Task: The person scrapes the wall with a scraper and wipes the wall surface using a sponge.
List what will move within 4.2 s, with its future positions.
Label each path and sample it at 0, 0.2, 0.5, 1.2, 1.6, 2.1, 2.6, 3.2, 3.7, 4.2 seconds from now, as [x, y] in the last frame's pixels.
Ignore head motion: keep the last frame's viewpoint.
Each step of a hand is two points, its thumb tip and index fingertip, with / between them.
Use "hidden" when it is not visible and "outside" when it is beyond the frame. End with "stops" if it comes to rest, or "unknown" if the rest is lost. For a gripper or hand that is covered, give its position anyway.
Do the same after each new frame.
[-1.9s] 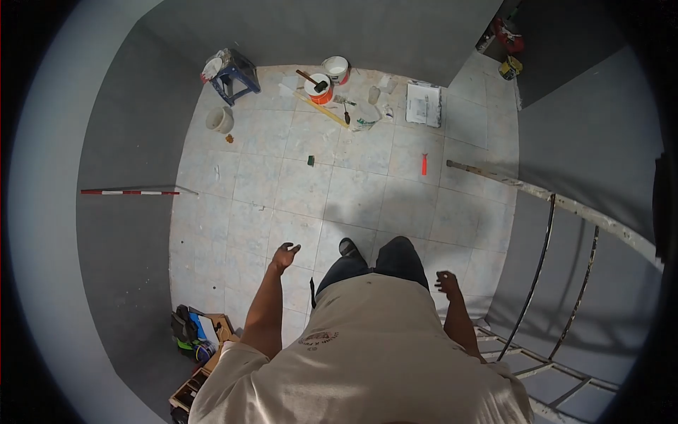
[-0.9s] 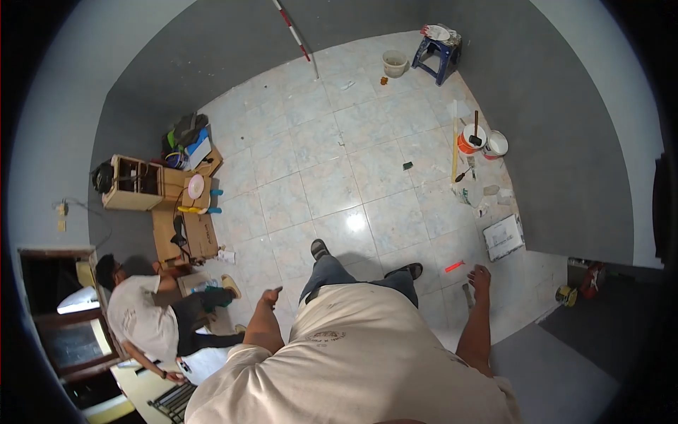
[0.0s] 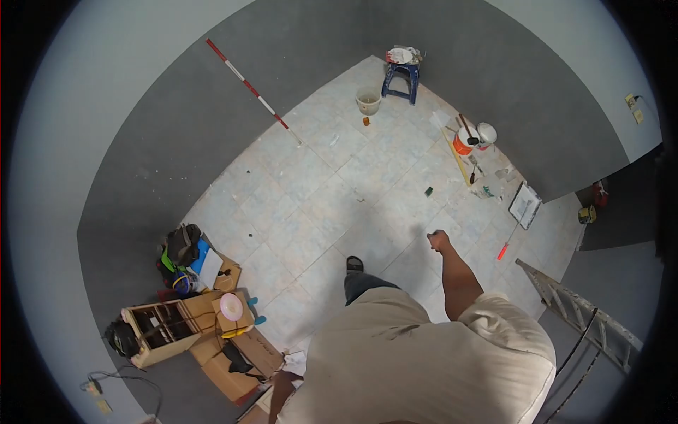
scraper with red, black and yellow handle: hidden hidden hidden [248, 114] outside outside outside outside outside outside
left hand: [300, 351]/[278, 348] [280, 333]/[267, 333] [242, 293]/[238, 295] [229, 147]/[230, 153] outside/[268, 4] outside outside/[261, 1] outside outside outside
right hand: [425, 232]/[429, 239] [374, 232]/[381, 235] [339, 224]/[346, 221] [310, 201]/[317, 206] [330, 122]/[334, 126] outside outside outside outside outside

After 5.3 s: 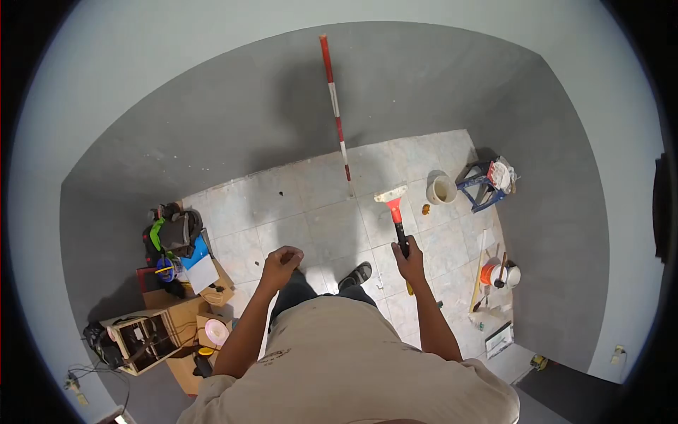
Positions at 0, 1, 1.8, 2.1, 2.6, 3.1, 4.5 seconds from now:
scraper with red, black and yellow handle: [399, 228] [258, 197] [193, 153] [190, 139] [186, 135] [185, 135] [193, 165]
left hand: [300, 256]/[301, 254] [165, 267]/[167, 265] [183, 245]/[184, 245] [195, 221]/[196, 219] [196, 215]/[197, 214] [196, 214]/[197, 214] [201, 217]/[203, 217]
right hand: [395, 245]/[401, 249] [258, 209]/[268, 211] [192, 162]/[196, 164] [190, 150]/[193, 153] [188, 146]/[191, 150] [185, 146]/[188, 149] [194, 174]/[196, 176]

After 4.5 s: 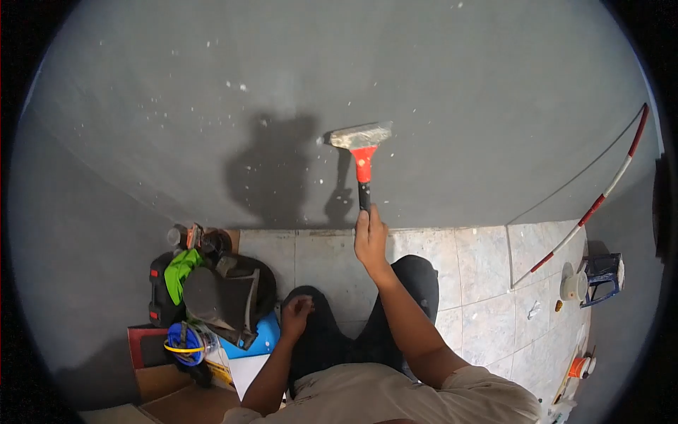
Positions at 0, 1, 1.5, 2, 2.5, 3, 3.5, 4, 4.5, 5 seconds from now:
scraper with red, black and yellow handle: [364, 185] [333, 189] [330, 183] [354, 185] [347, 195] [348, 178] [347, 186] [345, 182] [341, 185] [338, 184]
right hand: [362, 212]/[361, 219] [326, 207]/[326, 211] [326, 203]/[324, 209] [347, 204]/[341, 214] [340, 211]/[336, 212] [339, 201]/[334, 204] [340, 205]/[335, 214] [338, 203]/[333, 212] [334, 206]/[330, 215] [330, 203]/[326, 211]

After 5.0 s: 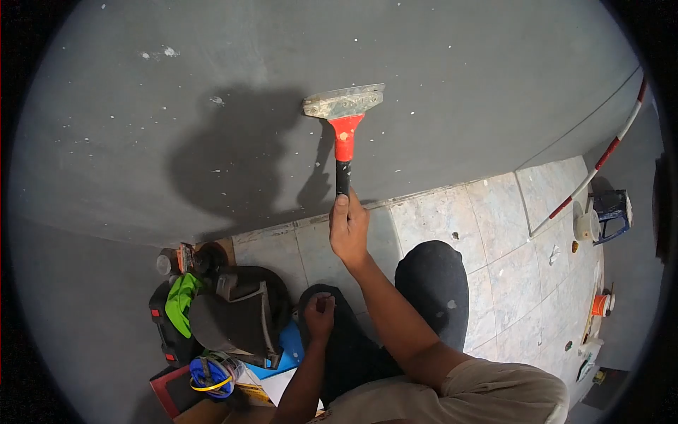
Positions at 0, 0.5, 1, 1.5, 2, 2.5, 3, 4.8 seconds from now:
scraper with red, black and yellow handle: [343, 164] [352, 145] [346, 141] [367, 214] [469, 259] [464, 238] [481, 248] [386, 279]
yellow-orange sponge: [575, 246] [575, 246] [575, 246] [575, 246] [575, 246] [575, 246] [575, 246] [588, 261]
left hand: [332, 298]/[329, 296] [332, 298]/[330, 296] [331, 297]/[329, 296] [341, 293]/[342, 290] [467, 289]/[480, 269] [464, 274]/[466, 276] [483, 251]/[477, 258] [393, 311]/[387, 316]
right hand: [340, 194]/[334, 203] [343, 183]/[336, 188] [341, 177]/[336, 187] [384, 275]/[385, 258] [480, 318]/[492, 258] [549, 295]/[552, 296] [556, 260]/[566, 260] [591, 256]/[594, 254]

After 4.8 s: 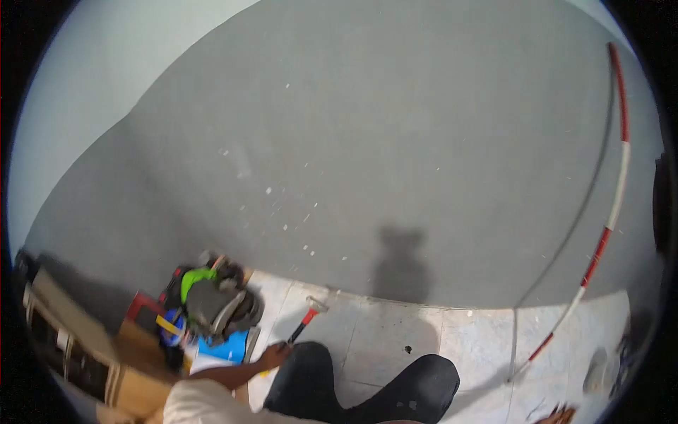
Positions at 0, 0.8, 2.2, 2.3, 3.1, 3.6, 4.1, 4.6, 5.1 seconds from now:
scraper with red, black and yellow handle: [302, 325] [267, 301] [257, 283] [257, 284] [250, 289] [250, 291] [248, 293] [247, 294] [252, 299]
yellow-orange sponge: [558, 414] [306, 178] [273, 90] [272, 95] [270, 94] [257, 49] [260, 77] [261, 75] [246, 47]
left hand: [290, 347]/[289, 353] [256, 320]/[259, 327] [255, 300]/[260, 307] [255, 300]/[259, 307] [249, 306]/[254, 312] [249, 307]/[253, 315] [247, 310]/[252, 316] [246, 310]/[251, 317] [255, 321]/[260, 322]
right hand: [563, 408]/[573, 406] [317, 195]/[321, 172] [289, 103]/[275, 86] [288, 108]/[275, 91] [282, 108]/[275, 90] [271, 62]/[258, 48] [276, 85]/[263, 72] [274, 82]/[264, 67] [258, 54]/[247, 43]

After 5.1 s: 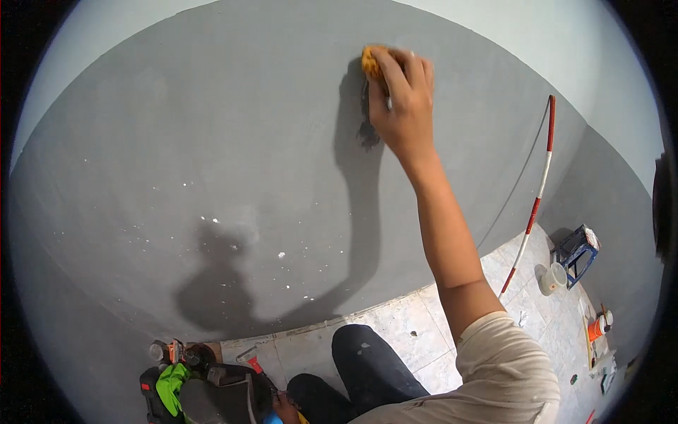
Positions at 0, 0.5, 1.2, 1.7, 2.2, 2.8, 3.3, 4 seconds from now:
scraper with red, black and yellow handle: [263, 375] [262, 376] [263, 379] [262, 380] [260, 380] [259, 387] stops
yellow-orange sponge: [375, 63] [372, 64] [358, 77] [348, 103] [357, 116] [390, 136] [354, 160] [347, 169]
left hand: [286, 394]/[286, 391] [284, 394]/[281, 388] [285, 396]/[287, 395] [280, 396]/[285, 397] stops
right hand: [377, 79]/[376, 57] [370, 74]/[369, 58] [359, 98]/[356, 73] [358, 118]/[349, 92] [363, 129]/[355, 105] [378, 147]/[391, 122] [363, 165]/[353, 148] [354, 177]/[345, 161]

